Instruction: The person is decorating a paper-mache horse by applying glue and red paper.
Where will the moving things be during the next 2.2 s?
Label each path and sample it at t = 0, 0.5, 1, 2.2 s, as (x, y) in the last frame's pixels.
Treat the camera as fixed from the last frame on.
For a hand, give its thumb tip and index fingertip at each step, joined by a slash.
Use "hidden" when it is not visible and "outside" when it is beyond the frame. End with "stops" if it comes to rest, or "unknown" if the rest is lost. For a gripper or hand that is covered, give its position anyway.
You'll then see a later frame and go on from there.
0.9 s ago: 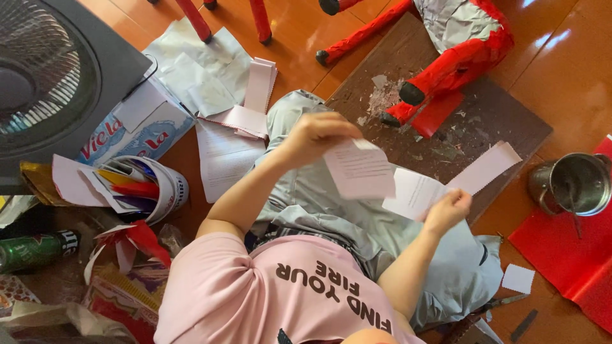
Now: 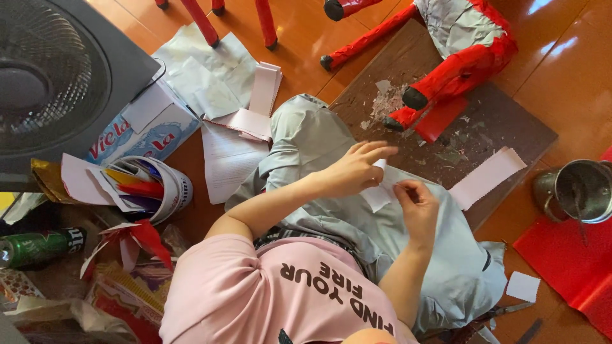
white printed paper piece: (377, 192) (376, 196) (364, 208) (363, 214)
left hand: (375, 186)/(374, 182) (377, 187)/(377, 182) (381, 180)/(382, 172) (376, 190)/(377, 185)
right hand: (397, 188)/(399, 185) (395, 185)/(392, 180) (389, 184)/(391, 181) (381, 187)/(383, 187)

